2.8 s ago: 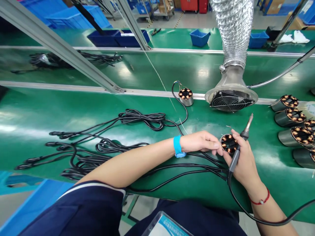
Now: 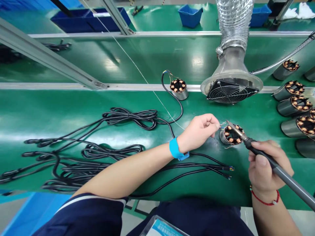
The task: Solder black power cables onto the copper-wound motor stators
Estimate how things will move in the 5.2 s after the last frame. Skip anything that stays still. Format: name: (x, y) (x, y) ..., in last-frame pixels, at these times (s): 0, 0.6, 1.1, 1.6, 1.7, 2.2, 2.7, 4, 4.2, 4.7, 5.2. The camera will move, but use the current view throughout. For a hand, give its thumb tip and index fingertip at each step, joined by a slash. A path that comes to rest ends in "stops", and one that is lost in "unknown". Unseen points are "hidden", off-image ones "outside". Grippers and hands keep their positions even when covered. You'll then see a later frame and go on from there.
soldering iron: (262, 150) (265, 161) (265, 161) (262, 152) (250, 146) (244, 140) (271, 166) (260, 181) (257, 169) (250, 152) (243, 152)
black power cable: (135, 119) (136, 119) (136, 119) (134, 120) (133, 120) (129, 121) (132, 121) (140, 123) (140, 123) (135, 123) (134, 124)
thin silver solder wire: (160, 100) (161, 102) (162, 102) (160, 101) (160, 101) (165, 95) (165, 100) (169, 106) (169, 105) (168, 106) (166, 105)
left hand: (218, 126)/(217, 129) (218, 125)/(217, 128) (218, 125)/(217, 128) (219, 124)/(217, 128) (220, 125)/(218, 128) (219, 129)/(219, 133) (216, 133)/(219, 138) (218, 134)/(218, 139) (217, 133)/(219, 138) (218, 133)/(219, 138) (223, 136)/(220, 140)

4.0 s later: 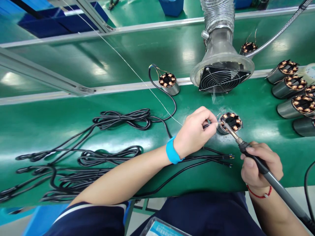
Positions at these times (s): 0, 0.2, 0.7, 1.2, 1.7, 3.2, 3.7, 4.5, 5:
soldering iron: (258, 164) (255, 152) (247, 137) (240, 138) (247, 137) (259, 167) (261, 165) (245, 132) (238, 134)
copper-wound motor stator: (229, 123) (229, 123) (228, 124) (227, 124) (228, 124) (229, 124) (229, 124) (228, 124) (228, 130)
black power cable: (128, 121) (128, 121) (122, 122) (121, 123) (120, 123) (128, 122) (128, 122) (123, 122) (128, 120)
thin silver solder wire: (157, 100) (158, 99) (156, 100) (154, 100) (154, 97) (160, 101) (160, 102) (153, 102) (148, 105)
left hand: (213, 124)/(214, 128) (213, 123)/(214, 128) (213, 123)/(215, 128) (219, 124)/(216, 129) (215, 127)/(220, 131) (212, 127)/(214, 133) (212, 126)/(214, 132) (216, 129)/(211, 126) (223, 129)/(216, 130)
right hand: (244, 158)/(246, 150) (239, 148)/(247, 133) (229, 130)/(234, 112) (224, 132)/(229, 115) (227, 131)/(236, 113) (246, 161)/(246, 155) (247, 159)/(249, 153) (229, 131)/(229, 112) (221, 135)/(223, 116)

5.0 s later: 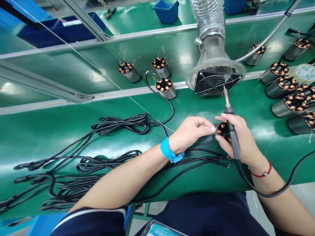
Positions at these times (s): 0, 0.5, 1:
left hand: (219, 131)/(213, 131) (219, 135)/(211, 136) (221, 137)/(217, 143)
right hand: (217, 136)/(218, 118) (219, 136)/(219, 120) (222, 130)/(221, 122)

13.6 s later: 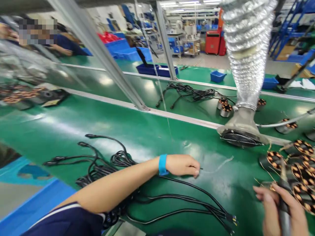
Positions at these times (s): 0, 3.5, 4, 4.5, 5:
soldering iron: (284, 203) (260, 210) (265, 197) (253, 198) (250, 194)
copper-wound motor stator: (270, 192) (245, 187) (252, 178) (240, 181) (240, 181)
black power cable: (124, 161) (124, 161) (167, 154) (149, 149) (149, 149)
black power cable: (101, 180) (138, 188) (130, 181) stops
left hand: (199, 176)/(194, 183) (130, 173)/(136, 166) (160, 154)/(174, 144) unknown
right hand: (263, 196)/(269, 187) (246, 192)/(250, 180) (253, 185)/(254, 173) (244, 191)/(242, 178) (234, 190)/(243, 171)

